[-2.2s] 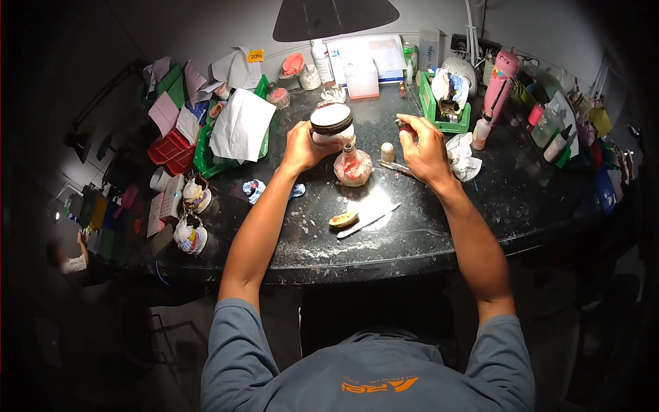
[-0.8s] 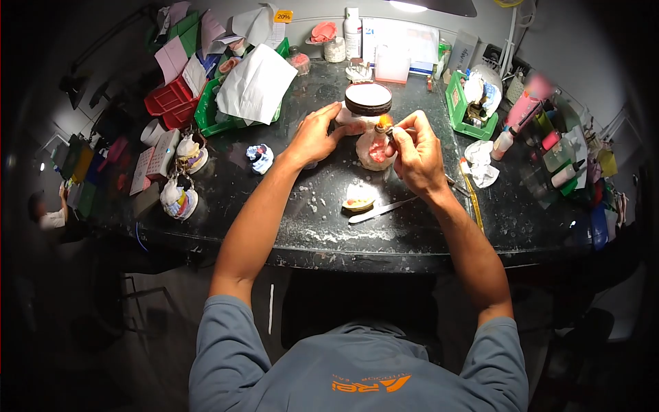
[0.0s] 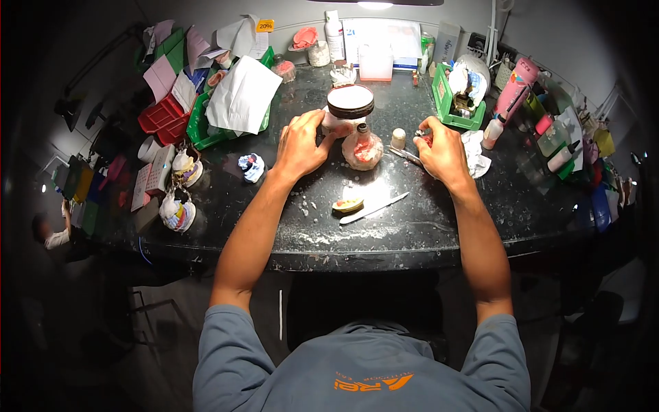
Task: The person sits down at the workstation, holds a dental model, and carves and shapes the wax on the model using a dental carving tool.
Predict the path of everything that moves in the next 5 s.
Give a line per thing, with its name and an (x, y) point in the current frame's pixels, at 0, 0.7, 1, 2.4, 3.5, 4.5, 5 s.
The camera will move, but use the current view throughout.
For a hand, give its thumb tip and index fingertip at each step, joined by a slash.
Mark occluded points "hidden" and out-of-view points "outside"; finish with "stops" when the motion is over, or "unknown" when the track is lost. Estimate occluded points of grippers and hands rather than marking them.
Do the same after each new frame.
red lighter: (422, 135) (420, 144) (420, 145) (420, 145) (420, 145) (432, 156) (432, 156)
crumpled white tissue: (476, 153) (476, 153) (476, 153) (476, 153) (476, 153) (464, 154) (459, 155)
right hand: (418, 137)/(423, 129) (419, 151)/(424, 139) (419, 152)/(422, 141) (418, 152)/(421, 140) (418, 152)/(421, 141) (457, 144)/(466, 132) (463, 145)/(464, 141)

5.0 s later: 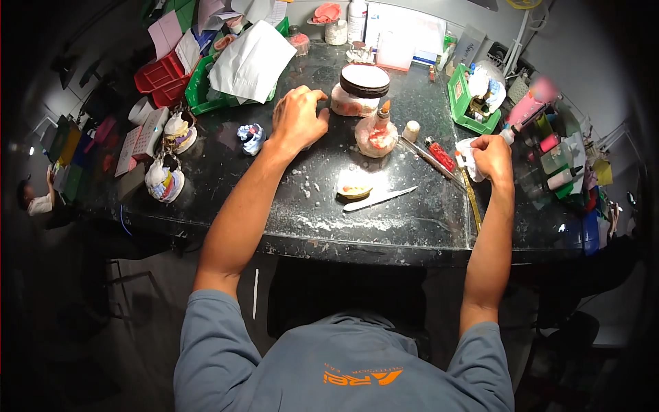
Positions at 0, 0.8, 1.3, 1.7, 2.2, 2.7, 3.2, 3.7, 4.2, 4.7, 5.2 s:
crumpled white tissue: (467, 158) (472, 145) (412, 173) (406, 167) (403, 166) (402, 164) (402, 163) (402, 165) (403, 166) (405, 167) (450, 138)
left hand: (323, 112)/(322, 98) (343, 134)/(343, 115) (342, 135)/(345, 115) (343, 139)/(348, 116) (360, 151)/(360, 110) (376, 159)/(367, 113) (371, 156)/(363, 113) (365, 153)/(358, 115) (365, 153)/(356, 113) (342, 124)/(346, 106) (304, 139)/(302, 128)
right hand: (474, 148)/(475, 144) (478, 129)/(475, 124) (420, 166)/(408, 157) (407, 175)/(408, 169) (403, 172)/(401, 165) (403, 172)/(399, 165) (403, 172)/(399, 166) (403, 172)/(399, 166) (403, 172)/(400, 166) (405, 169)/(402, 162) (453, 141)/(448, 133)

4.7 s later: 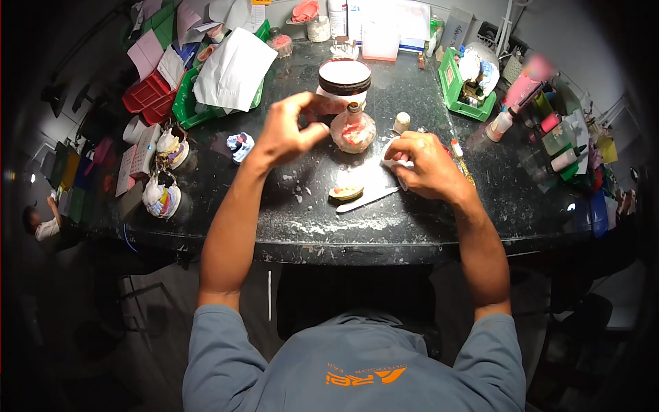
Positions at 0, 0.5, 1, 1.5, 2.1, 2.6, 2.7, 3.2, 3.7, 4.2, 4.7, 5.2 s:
crumpled white tissue: (397, 162) (442, 127) (462, 136) (479, 145) stops
yellow dental model: (346, 192) (346, 192) (346, 192) (348, 187) (358, 178) (359, 172) (360, 172) (360, 167) (363, 172) (366, 179) (368, 170) (372, 169)
left hand: (325, 124)/(328, 106) (290, 143)/(288, 132) (302, 150)/(298, 137) (335, 203)/(336, 183) (349, 192)/(346, 179) (352, 182)/(348, 171) (352, 182)/(349, 171) (355, 174)/(355, 164) (358, 179)/(358, 165) (358, 186)/(359, 164) (356, 175)/(362, 154) (357, 165)/(363, 153)
right hand: (397, 164)/(393, 157) (446, 130)/(440, 122) (453, 122)/(455, 119) (365, 194)/(362, 180) (372, 180)/(366, 165) (373, 172)/(367, 158) (373, 172)/(367, 158) (374, 170)/(369, 154) (431, 117)/(430, 117) (425, 152)/(427, 147) stops

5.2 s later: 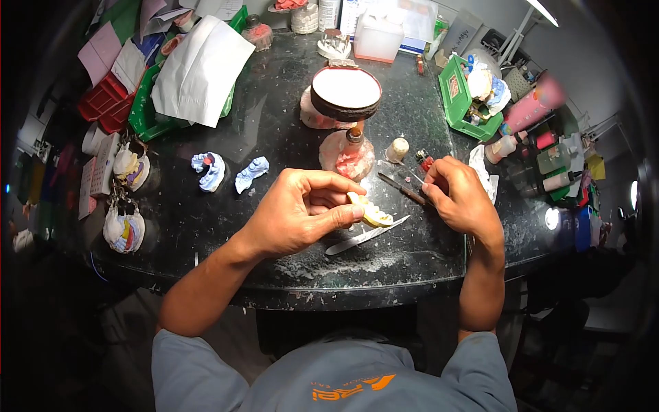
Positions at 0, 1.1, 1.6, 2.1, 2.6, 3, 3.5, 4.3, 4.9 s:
thin metal carving tool: (415, 178) (461, 213) (431, 209) (429, 206) (439, 213) (428, 233) (422, 272) (416, 267) (434, 247)
left hand: (358, 215)/(363, 195) (357, 214)/(352, 201) (354, 231)/(354, 211) (362, 252)/(378, 187) (365, 261)/(379, 193) (367, 253)/(376, 185) (369, 250)/(372, 181) (366, 247)/(368, 178) (365, 247)/(367, 178)
right hand: (429, 185)/(434, 182) (440, 224)/(445, 187) (391, 206)/(411, 189) (394, 205)/(411, 190) (416, 195)/(419, 185) (413, 216)/(416, 195) (393, 242)/(402, 240) (388, 240)/(395, 234) (418, 259)/(408, 221)

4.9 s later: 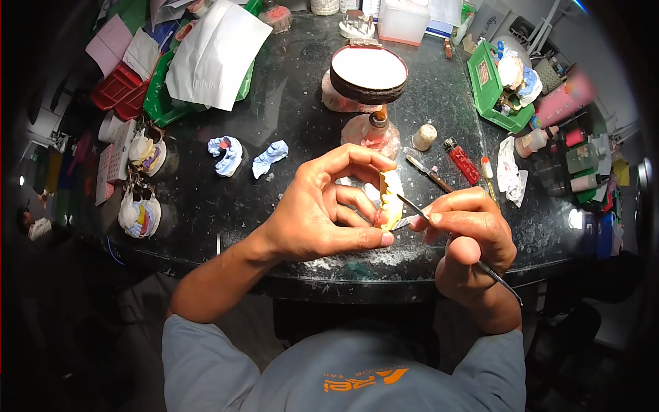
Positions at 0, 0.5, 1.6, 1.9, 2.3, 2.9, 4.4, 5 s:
thin metal carving tool: (459, 245) (448, 249) (445, 274) stops
right hand: (441, 263)/(434, 218) (407, 228)/(421, 215) (403, 244)/(418, 249) (399, 249)/(415, 255) (399, 247)/(416, 254) (399, 246)/(415, 252) (400, 247)/(412, 246) unknown

